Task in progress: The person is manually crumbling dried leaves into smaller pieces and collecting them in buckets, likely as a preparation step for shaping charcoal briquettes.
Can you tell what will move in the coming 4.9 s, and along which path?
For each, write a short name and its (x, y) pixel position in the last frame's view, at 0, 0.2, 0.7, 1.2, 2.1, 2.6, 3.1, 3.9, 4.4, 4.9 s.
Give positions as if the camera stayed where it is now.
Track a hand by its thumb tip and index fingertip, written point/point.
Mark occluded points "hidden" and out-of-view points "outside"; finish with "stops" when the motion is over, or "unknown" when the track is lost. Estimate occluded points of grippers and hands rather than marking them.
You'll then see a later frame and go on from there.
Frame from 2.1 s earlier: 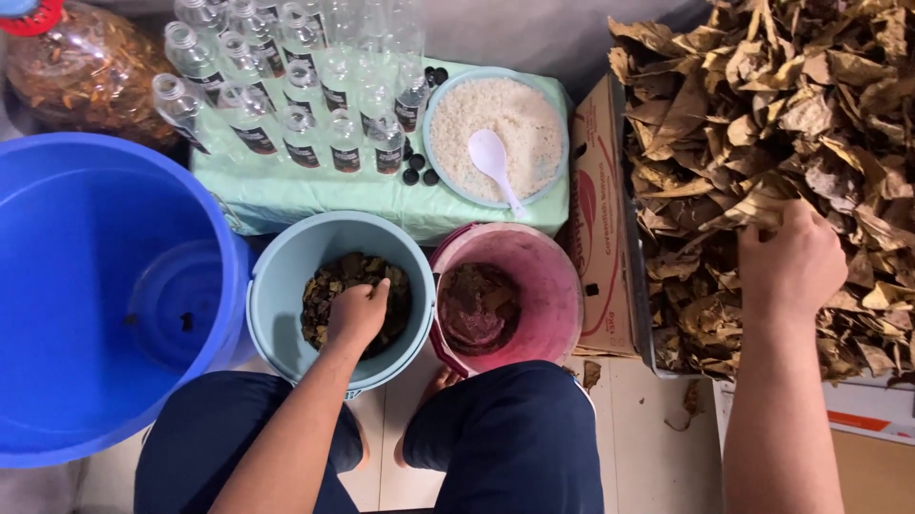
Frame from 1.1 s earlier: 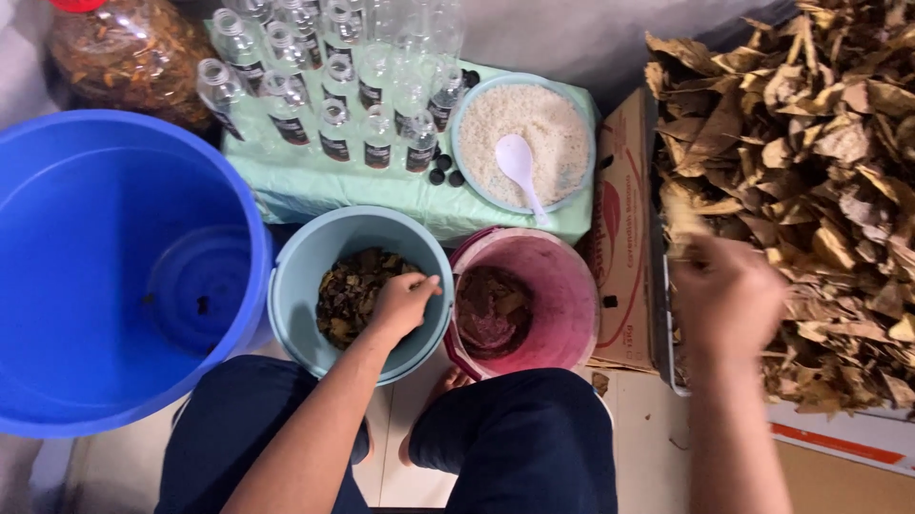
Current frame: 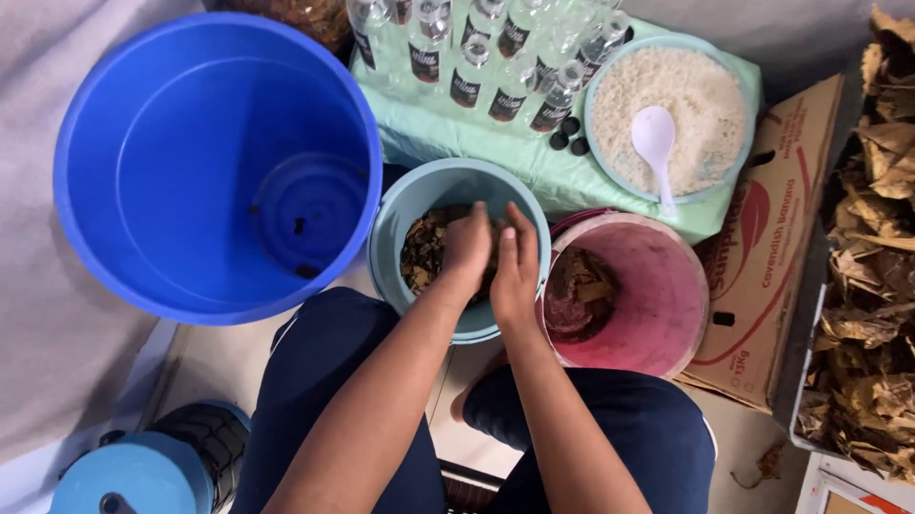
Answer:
left hand: (478, 202)/(495, 229) (498, 228)/(498, 220) (477, 218)/(464, 205) (442, 199)/(431, 189) (473, 215)/(490, 233) (460, 213)/(480, 243) (474, 223)/(481, 217) (497, 219)/(490, 219) (491, 224)/(492, 217) (493, 243)/(503, 238)
right hand: (511, 230)/(510, 205) (500, 234)/(501, 208) (496, 230)/(485, 206) (478, 244)/(455, 234) (490, 241)/(498, 222) (499, 228)/(490, 217) (477, 227)/(467, 206) (466, 246)/(477, 226) (586, 244)/(604, 217) outside

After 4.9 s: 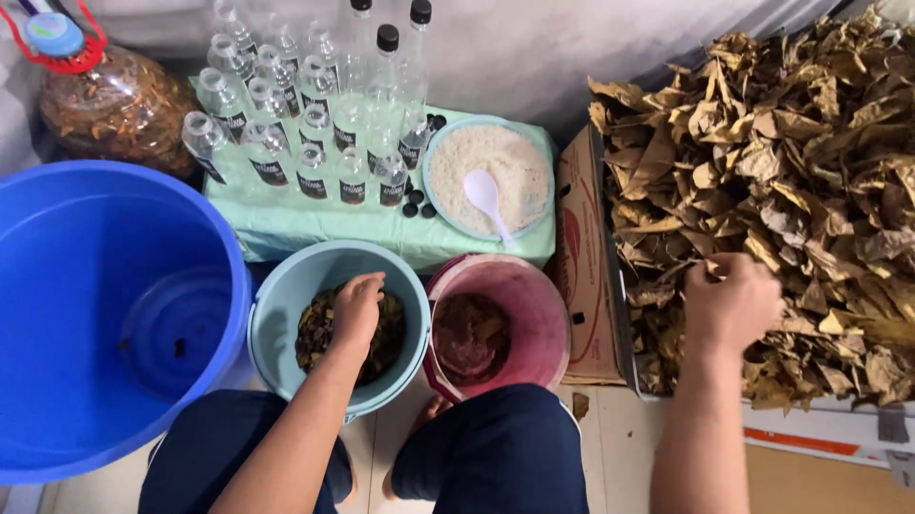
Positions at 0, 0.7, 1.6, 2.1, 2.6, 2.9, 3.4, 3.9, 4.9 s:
brown dried leaf: hidden (660, 157) (394, 257) (334, 279) (375, 281) hidden hidden hidden hidden
left hand: (376, 282)/(386, 278) (378, 277)/(388, 273) (379, 247)/(380, 233) (300, 247)/(337, 274) (377, 268)/(393, 272) (380, 256)/(397, 274) (343, 253)/(363, 282) (362, 284)/(372, 287) (371, 285)/(381, 290)
right hand: (710, 261)/(715, 263) (639, 197)/(647, 177) (412, 297)/(403, 284) (340, 305)/(340, 300) (365, 285)/(379, 272) (373, 281)/(373, 276) (412, 269)/(416, 255) (742, 304)/(747, 292) (757, 281)/(764, 276)

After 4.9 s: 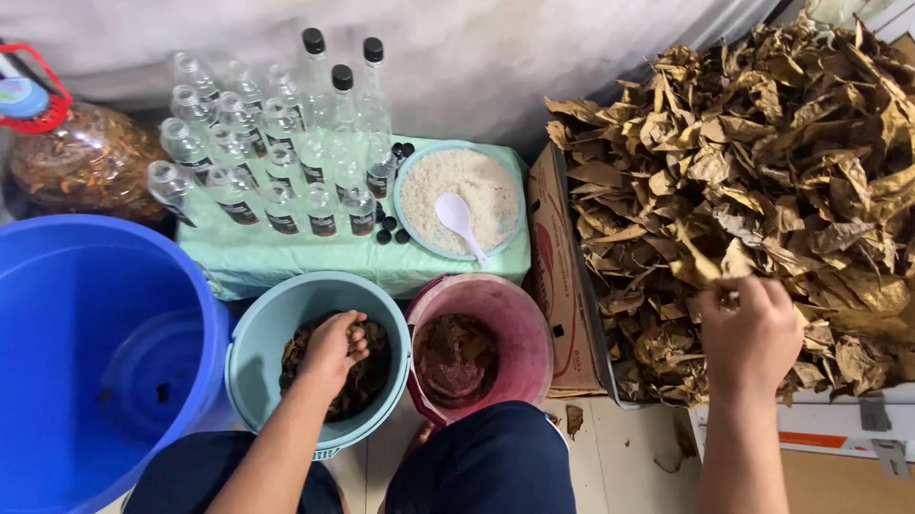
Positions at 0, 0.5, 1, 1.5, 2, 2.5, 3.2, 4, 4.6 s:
bunch of pale dried leaves: (712, 263) (415, 311) (309, 305) (361, 334) hidden hidden hidden hidden hidden
yellow-brown dried leaves: hidden hidden hidden hidden (658, 192) (611, 205) (346, 294) (326, 304) (346, 326)
small brown leaf fragment: hidden hidden hidden hidden hidden (580, 224) (505, 261) stops
left hand: (351, 314)/(362, 318) (361, 297)/(417, 294) (281, 296)/(333, 318) (360, 321)/(343, 318) (367, 305)/(364, 335) (367, 312)/(381, 314) (343, 273)/(348, 279) (253, 293)/(341, 298) (332, 297)/(337, 288)
right hand: (725, 283)/(730, 278) (438, 349)/(438, 332) (336, 358)/(328, 335) (594, 268)/(612, 258) (671, 201)/(671, 187) (607, 231)/(610, 224) (347, 331)/(346, 319) (333, 327)/(325, 324) (348, 317)/(347, 303)

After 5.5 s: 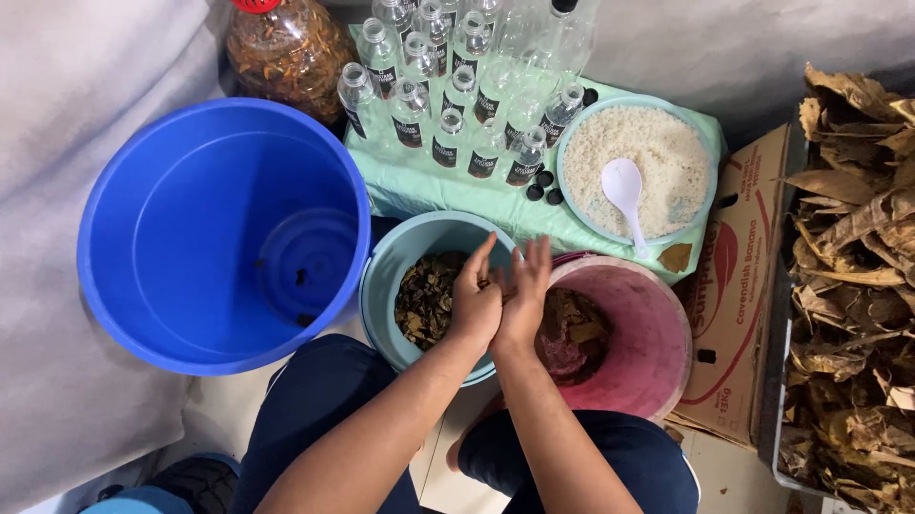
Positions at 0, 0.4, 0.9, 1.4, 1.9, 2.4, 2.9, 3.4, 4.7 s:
yellow-brown dried leaves: hidden hidden (489, 288) (476, 276) (484, 308) (480, 301) (482, 303) (487, 302) hidden
narrow brown dried leaf: hidden hidden hidden hidden hidden outside outside outside (534, 266)
left hand: (470, 255)/(473, 243) (454, 231)/(455, 215) (471, 263)/(496, 267) (475, 251)/(494, 268) (478, 269)/(482, 303) (472, 270)/(475, 300) (476, 270)/(479, 299) (480, 269)/(483, 295) (508, 264)/(474, 277)
right hand: (519, 266)/(545, 236) (473, 273)/(462, 249) (512, 273)/(499, 282) (478, 277)/(482, 251) (695, 301)/(703, 274) outside outside outside (494, 278)/(497, 296)

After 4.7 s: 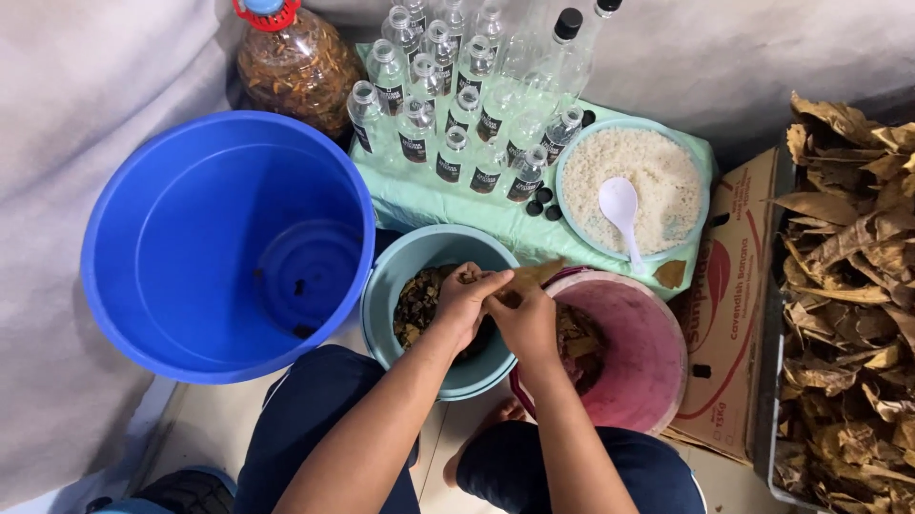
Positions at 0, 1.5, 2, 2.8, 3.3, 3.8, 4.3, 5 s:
narrow brown dried leaf: (532, 274) hidden (485, 294) (488, 297) (489, 299) hidden hidden hidden
left hand: (506, 272)/(473, 285) (471, 252)/(476, 268) (464, 255)/(478, 284) (455, 256)/(440, 241) (468, 265)/(480, 264) (461, 267)/(464, 273) (467, 287)/(473, 304) (452, 307)/(450, 342)
right hand: (493, 285)/(496, 303) (472, 287)/(462, 292) (501, 284)/(494, 262) (474, 286)/(468, 266) (509, 283)/(491, 299) (457, 319)/(465, 298) (450, 312)/(460, 294) (587, 300)/(597, 297)

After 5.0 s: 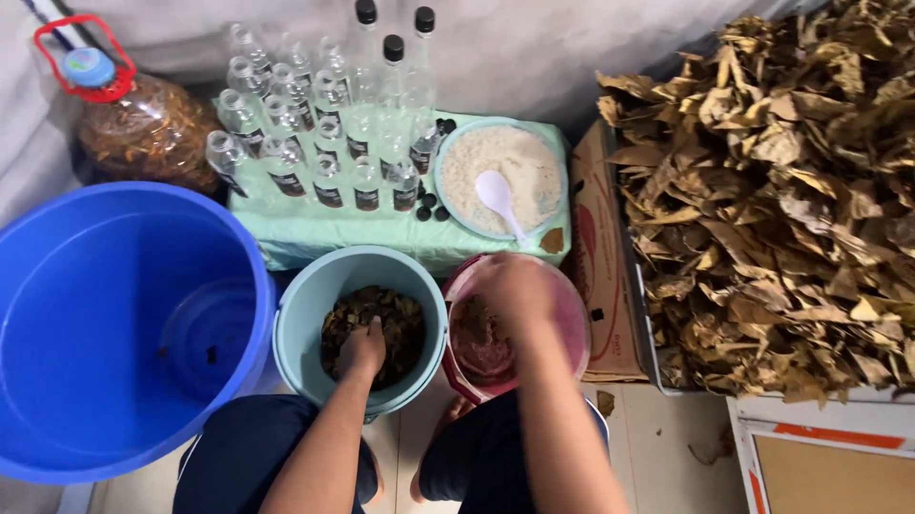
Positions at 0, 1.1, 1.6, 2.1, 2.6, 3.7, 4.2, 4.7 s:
pointed brown dried leaf: hidden (725, 237) (715, 231) (500, 245) (400, 286) hidden hidden hidden
left hand: (371, 314)/(376, 347) (393, 331)/(384, 326) (398, 326)/(393, 319) (419, 287)/(426, 288) (389, 271)/(407, 273) (367, 303)/(384, 334) (361, 308)/(377, 321) (376, 313)/(388, 322)
right hand: (480, 272)/(491, 268) (724, 249)/(739, 233) (719, 225)/(720, 220) (518, 252)/(513, 249) (390, 305)/(395, 311) (718, 241)/(747, 220) (726, 231)/(735, 218) (737, 242)/(741, 235)

